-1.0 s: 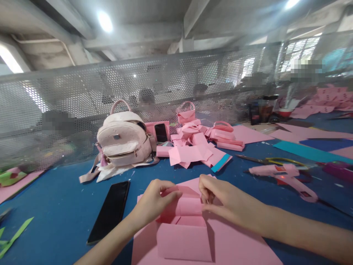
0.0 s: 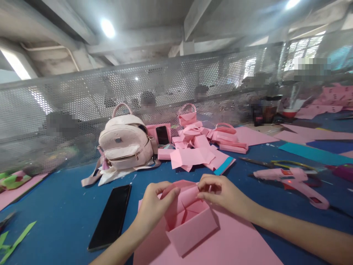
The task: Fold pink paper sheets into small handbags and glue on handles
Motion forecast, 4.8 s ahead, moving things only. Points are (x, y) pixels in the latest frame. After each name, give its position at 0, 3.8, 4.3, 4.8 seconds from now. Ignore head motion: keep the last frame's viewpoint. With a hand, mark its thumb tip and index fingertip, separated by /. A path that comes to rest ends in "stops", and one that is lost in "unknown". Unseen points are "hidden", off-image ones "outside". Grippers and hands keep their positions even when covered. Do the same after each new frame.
pink paper handbag: (189, 219) (176, 204) (179, 212) (182, 219)
left hand: (179, 186)/(164, 200) (159, 202)/(162, 201) unknown
right hand: (195, 193)/(201, 196) (187, 220)/(169, 224) (94, 242)/(95, 213) (95, 219)/(108, 179)

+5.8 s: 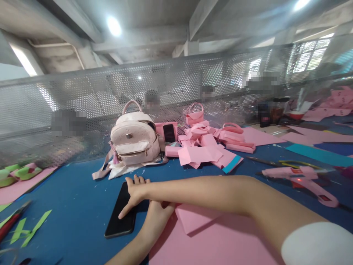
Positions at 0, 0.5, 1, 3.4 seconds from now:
pink paper handbag: (196, 213) (196, 214) hidden (200, 195)
right hand: (119, 226)/(127, 176) (115, 185)/(123, 172) (141, 181)/(124, 181) (221, 197)/(221, 208)

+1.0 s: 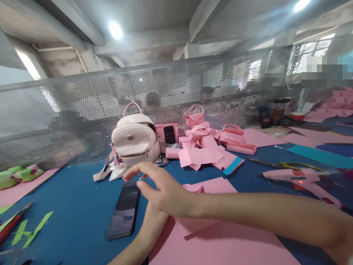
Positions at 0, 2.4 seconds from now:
right hand: (141, 183)/(124, 182) (221, 199)/(221, 210)

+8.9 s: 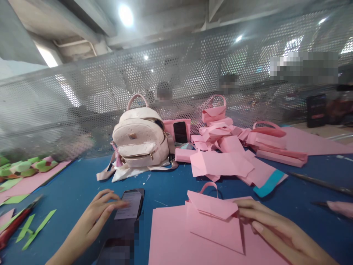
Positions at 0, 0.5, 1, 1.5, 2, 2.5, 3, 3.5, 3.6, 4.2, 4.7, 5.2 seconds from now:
pink paper handbag: (214, 221) (214, 221) (214, 221) (214, 221) (214, 221) (214, 221) (214, 221) (238, 252) (240, 256) outside (220, 257) outside
left hand: (114, 205)/(128, 204) (115, 202)/(128, 195) (114, 204)/(128, 199) (117, 205)/(130, 197) (114, 208)/(130, 205) (117, 211)/(132, 211) (117, 214)/(130, 195) (158, 258)/(167, 215) outside/(188, 223) (193, 246)/(214, 233) (194, 232)/(202, 244) (204, 256)/(217, 250)

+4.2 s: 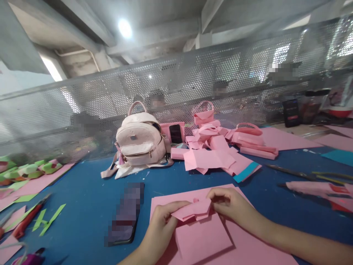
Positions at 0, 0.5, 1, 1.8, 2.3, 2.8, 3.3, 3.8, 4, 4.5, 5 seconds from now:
pink paper handbag: (201, 230) (201, 223) (203, 230) (202, 225) (202, 225) (202, 223) (202, 220) stops
left hand: (182, 215)/(196, 205) (183, 206)/(189, 217) (190, 222)/(200, 218) (186, 223)/(192, 207) (182, 218)/(181, 224) (181, 217)/(174, 226) (185, 214)/(182, 222) (183, 221)/(178, 223) (185, 222)/(174, 224) (184, 212)/(177, 224) (186, 211)/(182, 223)
right hand: (206, 204)/(209, 208) (205, 205)/(209, 215) (206, 205)/(214, 224) (209, 203)/(227, 218) (206, 208)/(227, 221) (205, 210)/(226, 220) (209, 204)/(223, 226) (205, 208)/(226, 220) (205, 210)/(224, 219) (205, 209)/(220, 229) (207, 203)/(222, 225)

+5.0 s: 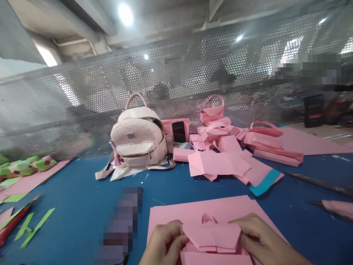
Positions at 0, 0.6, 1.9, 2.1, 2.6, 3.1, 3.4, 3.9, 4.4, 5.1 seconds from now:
pink paper handbag: (213, 245) (212, 249) (220, 264) (221, 258) (214, 250) (215, 249) (219, 248) (221, 247) (221, 255) outside
left hand: (193, 234)/(188, 249) (188, 249)/(184, 254) (184, 222)/(182, 245) (184, 228)/(183, 230) (184, 230)/(189, 238) (186, 230)/(187, 239) (179, 220)/(179, 228) unknown
right hand: (223, 229)/(240, 257) (217, 240)/(247, 252) (228, 224)/(249, 245) (229, 224)/(250, 243) (225, 228)/(241, 250) (225, 224)/(242, 246) (228, 217)/(247, 237) (229, 218)/(245, 236) (230, 220)/(250, 241) (232, 252)/outside

